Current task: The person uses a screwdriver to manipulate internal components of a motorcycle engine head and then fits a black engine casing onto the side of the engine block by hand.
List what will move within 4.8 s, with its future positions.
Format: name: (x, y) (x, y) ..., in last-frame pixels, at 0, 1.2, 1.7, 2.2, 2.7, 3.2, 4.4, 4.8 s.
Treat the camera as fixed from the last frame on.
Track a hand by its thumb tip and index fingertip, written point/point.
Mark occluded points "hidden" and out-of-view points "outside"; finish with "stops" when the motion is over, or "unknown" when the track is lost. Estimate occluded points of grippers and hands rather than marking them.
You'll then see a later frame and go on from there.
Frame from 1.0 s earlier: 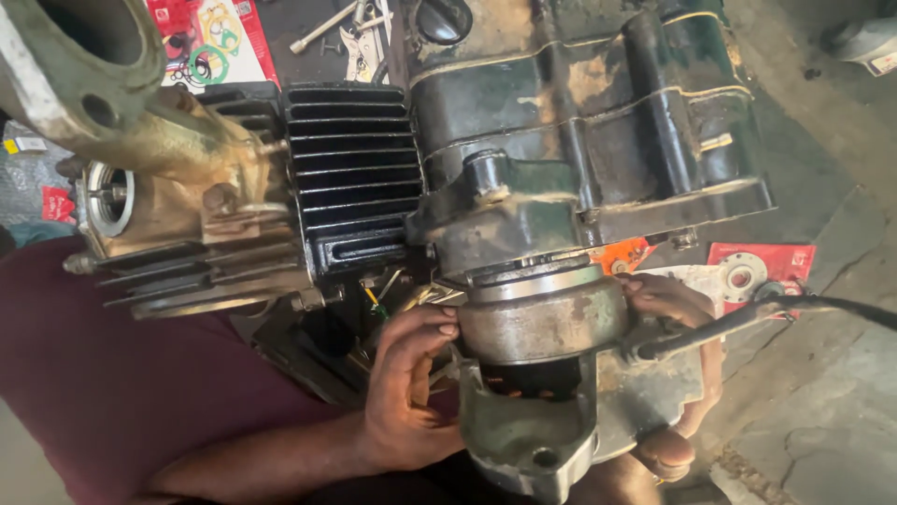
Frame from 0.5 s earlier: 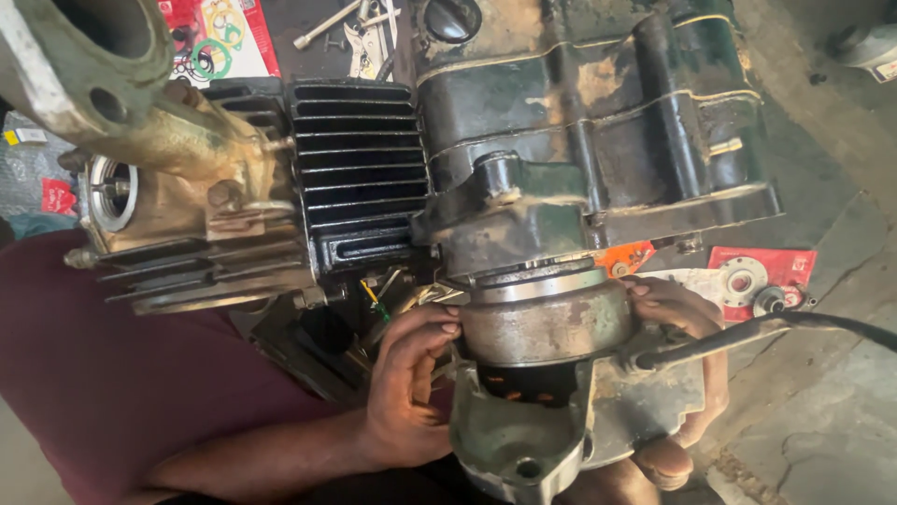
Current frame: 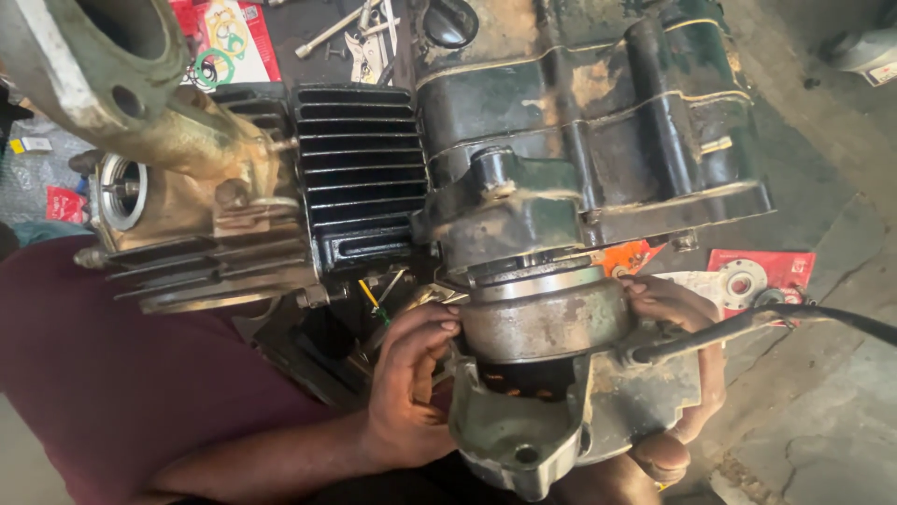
black engine side casing with cable: (575, 414) (586, 415) (589, 412) (578, 399) (573, 404) (572, 395) (550, 393) (548, 398)
left hand: (496, 419)/(444, 328) (500, 431)/(455, 336) (500, 432)/(453, 334) (489, 438)/(446, 332) (493, 445)/(442, 338) (489, 450)/(439, 341) (475, 471)/(427, 343) (476, 456)/(427, 337)
right hand: (672, 481)/(647, 298) (688, 503)/(654, 320) outside/(657, 324) (690, 500)/(659, 320) outside/(655, 319) outside/(665, 307) outside/(642, 300) outside/(651, 297)

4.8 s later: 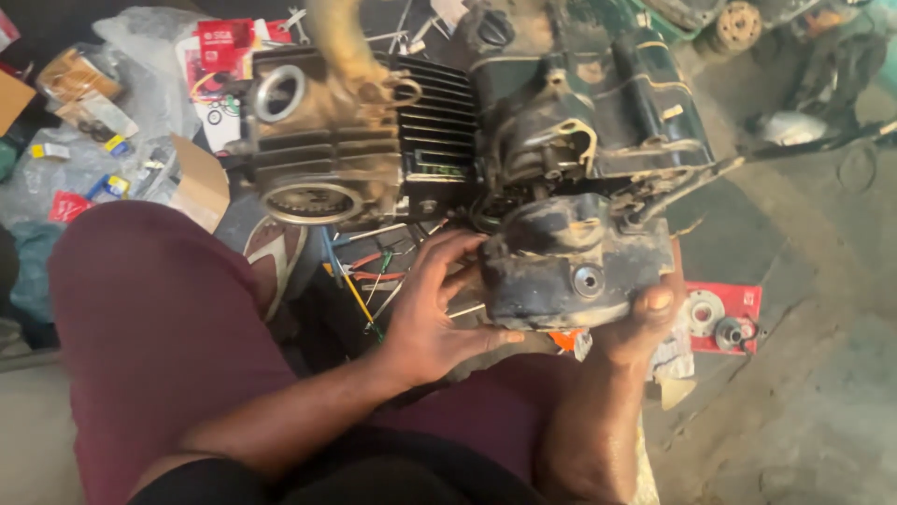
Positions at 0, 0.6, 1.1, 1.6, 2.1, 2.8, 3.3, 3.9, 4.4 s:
black engine side casing with cable: (575, 267) (573, 270) (574, 263) (580, 265) (577, 261) (585, 278) (585, 289) (597, 302) (605, 347)
left hand: (512, 342)/(478, 238) (505, 343)/(474, 239) (508, 340)/(474, 235) (513, 343)/(477, 239) (513, 341)/(473, 236) (516, 339)/(485, 237) (514, 348)/(482, 252) (518, 360)/(489, 267) (502, 326)/(490, 288)
right hand: (669, 303)/(635, 202) (668, 313)/(628, 220) (673, 301)/(642, 207) (673, 303)/(628, 221) (675, 299)/(633, 205) (673, 289)/(631, 220) (669, 293)/(631, 227) (687, 260)/(657, 213) (694, 374)/(707, 281)

